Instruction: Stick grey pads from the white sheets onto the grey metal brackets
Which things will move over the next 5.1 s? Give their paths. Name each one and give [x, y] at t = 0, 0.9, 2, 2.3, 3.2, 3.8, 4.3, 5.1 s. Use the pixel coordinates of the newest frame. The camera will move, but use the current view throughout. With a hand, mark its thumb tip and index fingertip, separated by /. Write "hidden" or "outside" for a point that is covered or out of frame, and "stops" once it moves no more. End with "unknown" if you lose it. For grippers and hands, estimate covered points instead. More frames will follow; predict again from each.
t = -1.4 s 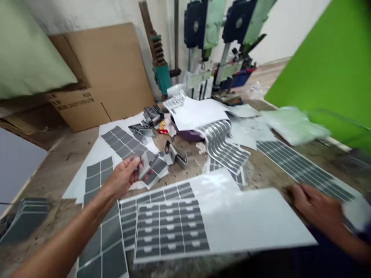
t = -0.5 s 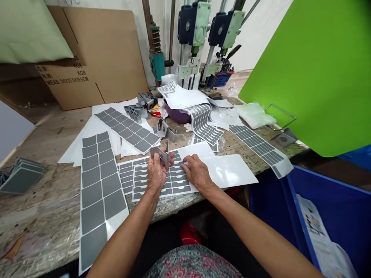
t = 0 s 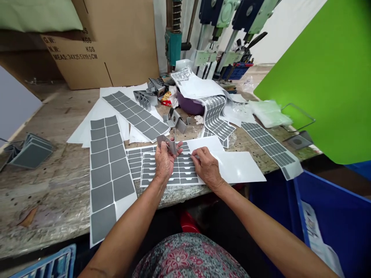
grey metal bracket: [167, 144] [194, 161] [217, 205] [218, 210] [228, 223] [225, 221] [223, 221] [221, 220]
notched grey pad: [189, 154] [252, 168] [232, 170] [246, 184] [231, 206] [229, 206] [228, 206] [219, 202]
left hand: [165, 138]/[168, 141] [193, 159]/[196, 155] [226, 198]/[216, 191] [222, 196]/[218, 191] [230, 206]/[225, 199] [226, 201]/[222, 197] [225, 202]/[221, 199] [225, 201]/[218, 194]
right hand: [194, 156]/[191, 157] [259, 164]/[254, 160] [225, 189]/[229, 179] [251, 196]/[251, 195] [243, 211]/[246, 217] [240, 211]/[244, 217] [239, 210]/[241, 217] [231, 206]/[232, 212]

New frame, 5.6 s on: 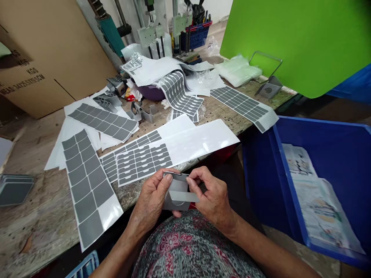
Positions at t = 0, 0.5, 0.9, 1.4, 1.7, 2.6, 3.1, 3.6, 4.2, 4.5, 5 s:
grey metal bracket: [179, 193] [177, 193] [177, 193] [175, 193] [174, 190] [174, 195] [169, 194] [169, 196] [178, 196] stops
notched grey pad: [178, 177] [177, 176] [177, 177] [175, 178] [175, 175] [172, 179] [169, 178] [171, 180] [174, 181] [172, 182] [171, 181]
left hand: [175, 175]/[178, 170] [175, 175]/[178, 171] [175, 175]/[178, 170] [180, 179]/[176, 176] [180, 178]/[177, 176] [179, 179]/[176, 183] [177, 178]/[173, 182] [178, 181]/[175, 184] [181, 185]/[180, 185] [176, 187]/[178, 185] [174, 186]/[177, 183]
right hand: [191, 178]/[191, 183] [190, 177]/[190, 182] [189, 177]/[189, 181] [187, 177]/[188, 183] [187, 176]/[188, 182] [183, 178]/[187, 176] [190, 171]/[184, 177] [183, 183]/[181, 183] [185, 180]/[185, 178] stops

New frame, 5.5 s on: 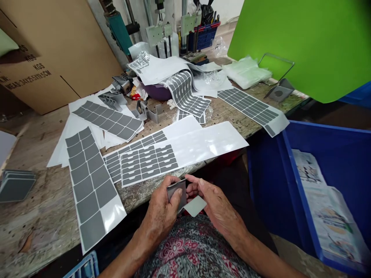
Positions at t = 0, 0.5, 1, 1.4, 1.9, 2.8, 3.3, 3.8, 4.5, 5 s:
grey metal bracket: [183, 198] [180, 197] [183, 202] [177, 211] [179, 220] [177, 214] [174, 212] [183, 211] [186, 208] [184, 205]
notched grey pad: [176, 185] [174, 183] [177, 186] [189, 185] [185, 193] [178, 184] [182, 193] [186, 191] stops
left hand: [179, 188]/[181, 186] [177, 187]/[179, 184] [179, 191]/[183, 186] [177, 198]/[181, 186] [185, 208]/[188, 183] [182, 203]/[184, 188] [180, 199]/[179, 181] [186, 201]/[189, 190] [182, 189]/[190, 186] [180, 186]/[188, 185]
right hand: [199, 178]/[185, 175] [195, 182]/[183, 179] [186, 184]/[189, 190] [196, 184]/[199, 188] [188, 183]/[194, 183] [193, 184]/[190, 189] [196, 192]/[196, 199] [197, 194]/[200, 200] [195, 194]/[199, 200] [193, 194]/[197, 200]

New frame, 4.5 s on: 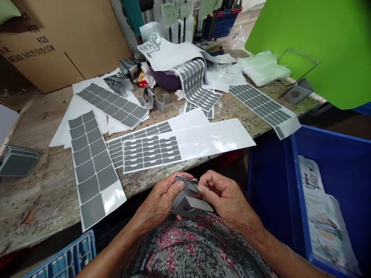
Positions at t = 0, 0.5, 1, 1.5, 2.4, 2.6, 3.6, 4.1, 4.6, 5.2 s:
grey metal bracket: [188, 199] [186, 197] [186, 196] [184, 196] [183, 196] [182, 196] [180, 194] [180, 195] [180, 196] [179, 198]
notched grey pad: [188, 183] [186, 181] [186, 181] [184, 182] [183, 181] [182, 180] [178, 177] [179, 179] stops
left hand: [186, 180]/[193, 179] [184, 178]/[191, 177] [183, 176]/[191, 177] [185, 180]/[190, 178] [180, 175]/[187, 176] [179, 174]/[186, 175] [182, 176]/[184, 173] [182, 178]/[183, 174] [183, 179]/[183, 176] [184, 180]/[184, 178]
right hand: [198, 187]/[201, 192] [196, 186]/[200, 192] [195, 185]/[198, 191] [195, 184]/[199, 189] [191, 184]/[195, 190] [191, 183]/[193, 190] [189, 179]/[193, 186] [189, 181]/[192, 186] [191, 183]/[193, 188] [189, 184]/[193, 191]

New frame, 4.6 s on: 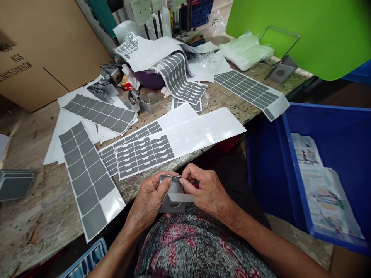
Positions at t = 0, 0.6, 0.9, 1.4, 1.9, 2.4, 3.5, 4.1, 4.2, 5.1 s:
grey metal bracket: [174, 195] [174, 196] [174, 196] [172, 198] [168, 198] [174, 206] [179, 218] [168, 198] [167, 200] [129, 135]
notched grey pad: [172, 178] [172, 179] [171, 179] [169, 181] [167, 182] [171, 187] [172, 198] hidden hidden hidden
left hand: [175, 177]/[177, 174] [176, 178]/[178, 175] [176, 178]/[177, 175] [175, 179]/[175, 176] [172, 180]/[174, 179] [178, 191]/[181, 186] [182, 202]/[189, 210] [158, 198]/[157, 179] [147, 208]/[148, 180] [116, 130]/[125, 130]
right hand: [184, 179]/[186, 185] [182, 181]/[187, 187] [181, 180]/[186, 185] [180, 182]/[185, 185] [187, 177]/[182, 177] [179, 188]/[187, 197] [176, 201]/[174, 199] [176, 193]/[174, 203] [173, 195]/[176, 204] [157, 122]/[155, 123]

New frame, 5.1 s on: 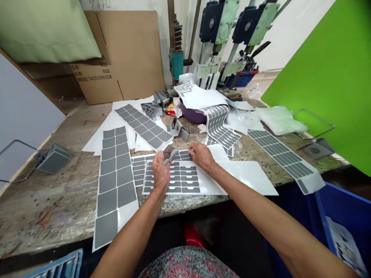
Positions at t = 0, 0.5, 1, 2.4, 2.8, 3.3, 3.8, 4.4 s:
grey metal bracket: [169, 155] [171, 154] [170, 154] [221, 220] [220, 226] [218, 227] stops
rectangular grey pad: [185, 153] [185, 153] [185, 153] [221, 201] [221, 207] [218, 207] [218, 208] [213, 205]
left hand: [162, 148]/[166, 149] [162, 149]/[167, 149] [162, 149]/[167, 149] [216, 206]/[217, 211] [215, 211]/[213, 220] [215, 212]/[213, 221] [215, 213]/[213, 220] [210, 211]/[206, 217]
right hand: [191, 150]/[189, 151] [190, 151]/[188, 152] [191, 153]/[188, 151] [232, 199]/[236, 202] [232, 204]/[237, 209] [229, 206]/[234, 210] [229, 206]/[234, 211] [228, 204]/[230, 210]

